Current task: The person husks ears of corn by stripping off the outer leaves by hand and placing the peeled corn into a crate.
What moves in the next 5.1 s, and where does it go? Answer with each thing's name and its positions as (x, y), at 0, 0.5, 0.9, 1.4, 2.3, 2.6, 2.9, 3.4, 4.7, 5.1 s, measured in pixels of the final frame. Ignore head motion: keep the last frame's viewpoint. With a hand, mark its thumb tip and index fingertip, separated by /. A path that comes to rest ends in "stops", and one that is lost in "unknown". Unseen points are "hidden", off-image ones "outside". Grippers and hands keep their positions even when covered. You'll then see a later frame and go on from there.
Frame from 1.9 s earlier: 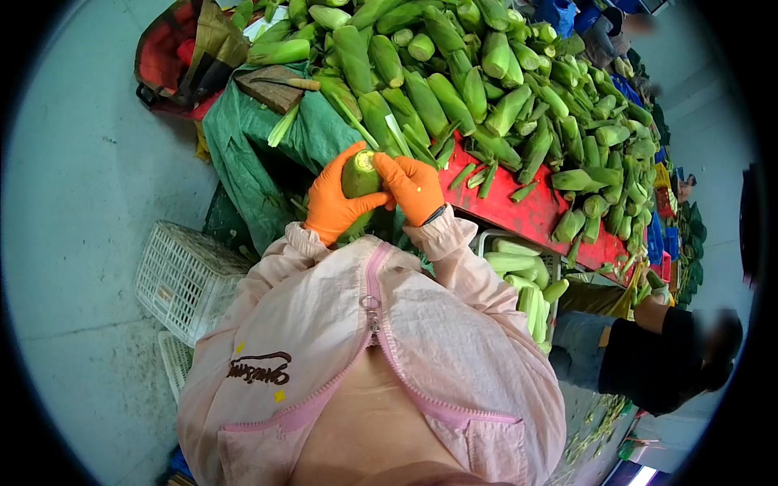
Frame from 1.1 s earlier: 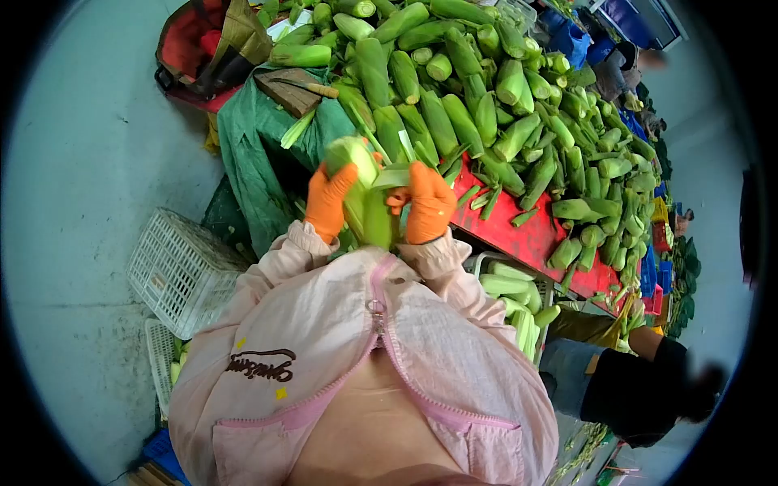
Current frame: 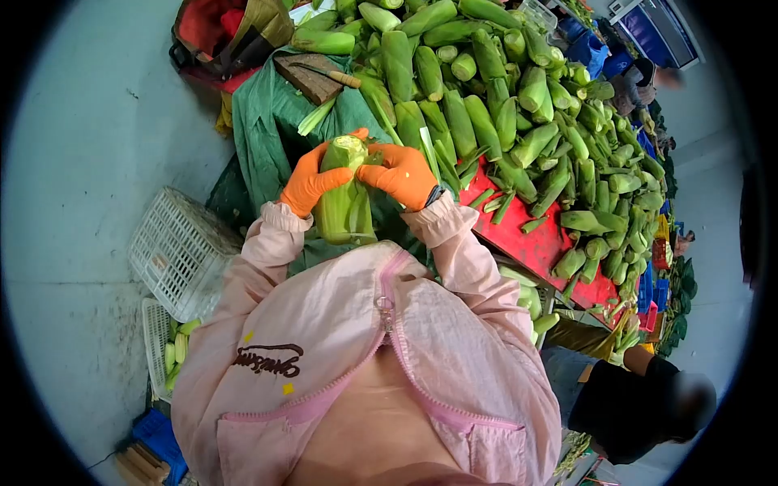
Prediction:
thick ear of corn: (344, 188) (365, 187) (340, 195) (338, 190) (371, 199) (368, 194) (393, 192) (417, 192) (262, 211) (331, 190)
curved knife with wooden handle: (328, 73) (328, 73) (328, 73) (328, 73) (328, 73) (328, 73) (328, 73) (328, 73) (333, 95) (374, 176)
left hand: (350, 170)/(361, 135) (361, 170)/(366, 152) (336, 170)/(341, 150) (335, 160)/(335, 149) (348, 171)/(353, 159) (340, 169)/(346, 162) (340, 165)/(350, 159) (399, 174)/(382, 137) (262, 199)/(262, 176) (345, 208)/(341, 179)
right hand: (362, 172)/(365, 159) (399, 169)/(393, 168) (448, 161)/(437, 152) (344, 215)/(364, 160) (379, 216)/(371, 170) (373, 193)/(377, 159) (402, 188)/(392, 161) (414, 187)/(417, 162) (331, 92)/(324, 92) (377, 184)/(366, 179)

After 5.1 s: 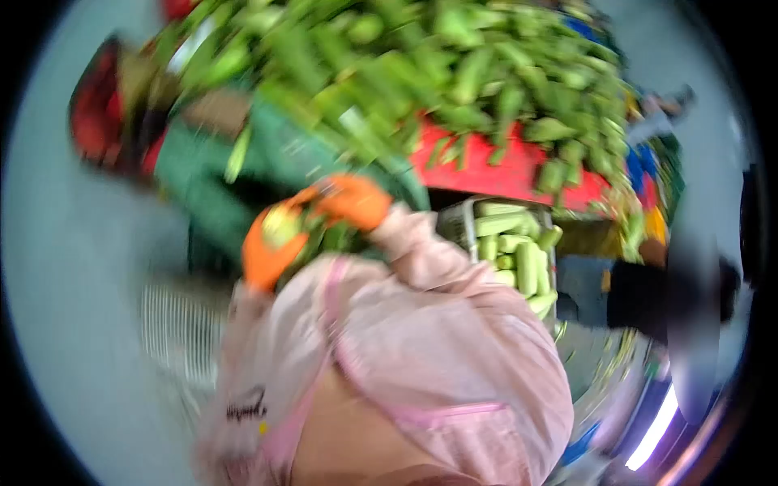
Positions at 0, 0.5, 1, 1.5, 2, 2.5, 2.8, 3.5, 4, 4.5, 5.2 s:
thick ear of corn: (281, 227) (307, 245) (304, 258) (312, 242) (313, 245) (311, 246) (315, 240) (424, 222) (497, 239) (493, 251) (517, 258)
curved knife with wooden handle: (314, 197) (326, 261) (355, 207) (340, 207) (336, 216) (341, 216) (359, 214) (451, 253) (492, 270) (483, 277) (519, 264)
left hand: (302, 239)/(286, 211) (329, 261)/(308, 226) (328, 269)/(304, 234) (324, 251)/(294, 213) (328, 258)/(297, 215) (336, 260)/(301, 214) (345, 257)/(316, 205) (445, 158)/(460, 182) (539, 230)/(537, 205) (538, 210)/(536, 220) (484, 226)/(479, 228)
right hand: (321, 202)/(308, 201) (353, 262)/(334, 254) (342, 235)/(341, 242) (328, 241)/(333, 252) (323, 251)/(329, 256) (328, 260)/(331, 260) (343, 256)/(340, 257) (427, 266)/(415, 244) (473, 275)/(510, 240) (474, 284)/(488, 256) (516, 274)/(528, 268)

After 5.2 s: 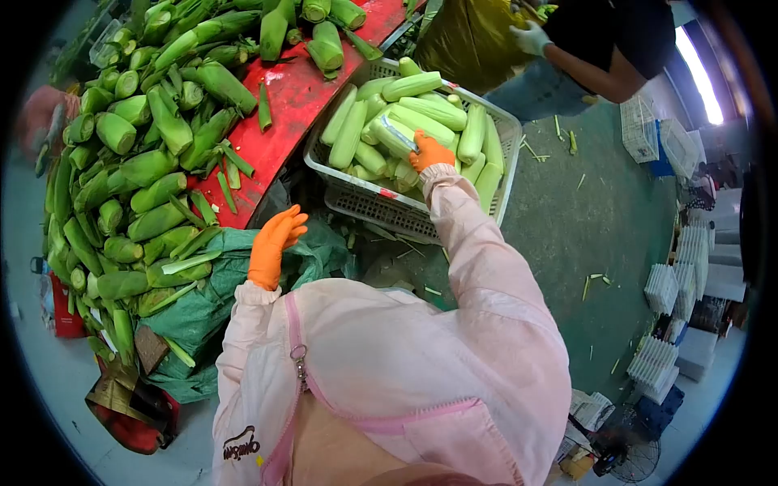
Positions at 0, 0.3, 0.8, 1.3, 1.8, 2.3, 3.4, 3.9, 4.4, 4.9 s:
thick ear of corn: (396, 137) (406, 144) (406, 144) (406, 144) (406, 144) (406, 144) (453, 191) (526, 204) (551, 283) (532, 330)
curved knife with wooden handle: (405, 140) (387, 156) (163, 308) (154, 351) (154, 351) hidden hidden hidden hidden hidden
white plastic crate of peeled corn: (413, 143) (413, 143) (413, 143) (413, 143) (422, 149) (425, 146) (455, 170) (519, 187) (557, 251) (555, 284)
left hand: (285, 216)/(297, 208) (264, 260)/(272, 248) (183, 327)/(190, 320) (150, 293)/(133, 292) (338, 154)/(322, 145) (334, 109)/(321, 125) (376, 132)/(385, 138) (462, 179)/(467, 188) (517, 250)/(520, 257) (532, 268)/(530, 275)
right hand: (412, 152)/(418, 131) (373, 170)/(367, 165) (273, 260)/(264, 243) (397, 294)/(399, 283) (495, 262)/(492, 255) (489, 297)/(487, 300) (478, 291)/(475, 288) (442, 384)/(444, 381) (506, 391)/(497, 388) (404, 392)/(390, 391)

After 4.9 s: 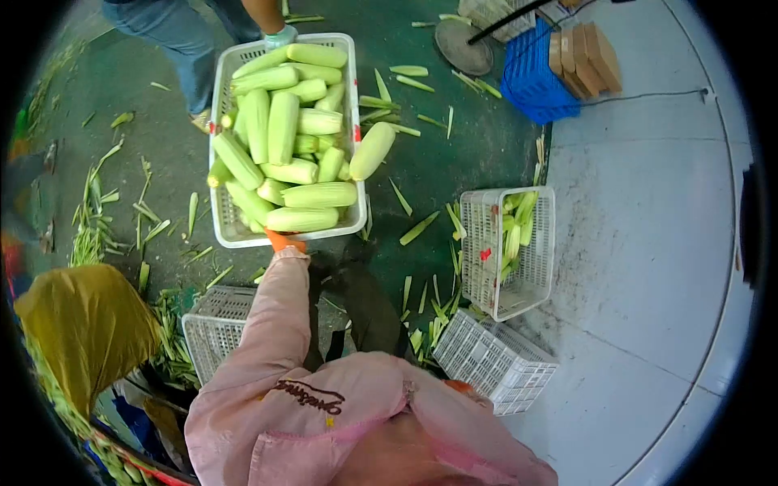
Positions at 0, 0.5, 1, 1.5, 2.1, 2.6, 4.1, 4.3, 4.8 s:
thick ear of corn: (372, 151) (414, 165) (414, 165) (409, 169) (333, 169) (314, 144) (325, 156) stops
white plastic crate of peeled corn: (287, 140) (290, 147) (293, 145) (297, 166) (296, 144) (292, 136) stops
left hand: (267, 218)/(278, 216) (271, 209)/(275, 204) (269, 207)/(269, 210) (258, 230)/(260, 227) (263, 223)/(277, 230) (295, 269)/(298, 271) (302, 371)/(306, 365) (314, 387)/(305, 383) (326, 402)/(327, 392)
right hand: (440, 382)/(439, 383) (403, 210)/(405, 213) (449, 230)/(455, 222) (401, 177)/(408, 160) (347, 155)/(351, 155) (313, 162)/(332, 129) (441, 247)/(442, 244) (427, 255)/(428, 249) (375, 220)/(375, 216)

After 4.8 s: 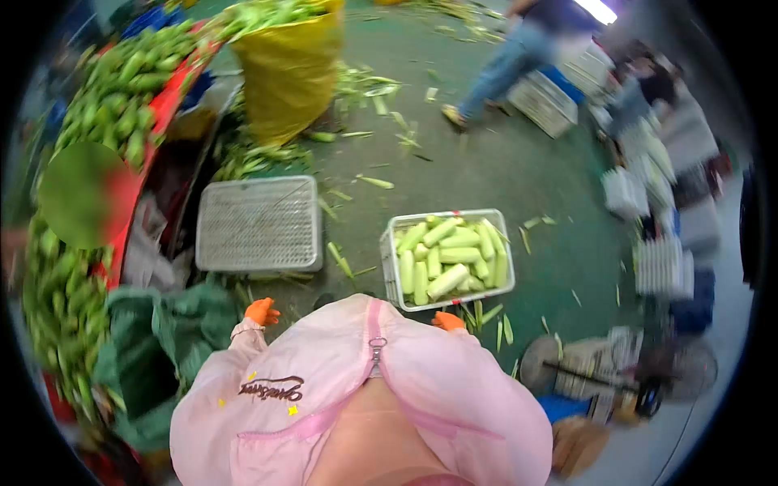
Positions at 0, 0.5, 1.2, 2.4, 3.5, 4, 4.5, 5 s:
green woven sack: (160, 358) (160, 358) (160, 358) (162, 362) (159, 375) (148, 372) (141, 385) (141, 385)
tapered ear of corn: hidden hidden hidden hidden (69, 326) (69, 326) (66, 326) (59, 357)
left hand: (269, 299)/(273, 302) (284, 380)/(284, 379) (242, 409)/(249, 409) (205, 345)/(208, 349) (219, 429)/(226, 437) (196, 410)/(205, 413) (203, 409)/(213, 409) (107, 421)/(102, 403)
right hand: (438, 312)/(435, 315) (412, 316)/(417, 311) (349, 351)/(354, 353) (166, 330)/(157, 324) (197, 345)/(202, 338) (87, 314)/(84, 309) (75, 331)/(62, 313) (43, 330)/(44, 329)

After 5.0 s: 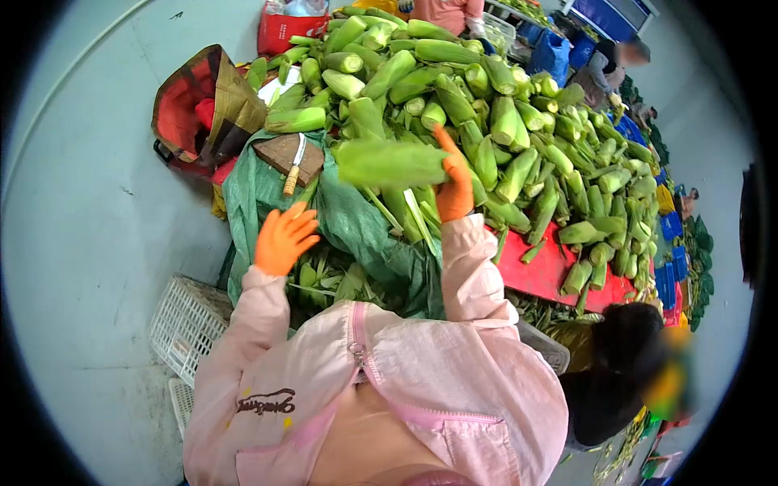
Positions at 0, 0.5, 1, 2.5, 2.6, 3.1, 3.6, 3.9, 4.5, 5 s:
tapered ear of corn: (391, 164) (320, 266) (329, 293) (302, 284) (301, 290) (314, 283) (319, 275) (316, 276) (305, 271) (379, 277)
left hand: (272, 211)/(301, 205) (301, 252)/(332, 246) (312, 263)/(335, 261) (277, 282)/(303, 264) (270, 280)/(300, 261) (300, 264)/(312, 258) (304, 260)/(314, 253) (289, 252)/(317, 250) (318, 280)/(305, 258) (384, 297)/(374, 254)
right hand: (453, 159)/(437, 130) (329, 286)/(326, 237) (326, 278)/(330, 277) (352, 279)/(344, 275) (349, 286)/(340, 278) (371, 265)/(381, 241) (340, 282)/(343, 276) (341, 278)/(334, 271) (367, 254)/(369, 245) (369, 288)/(377, 251)

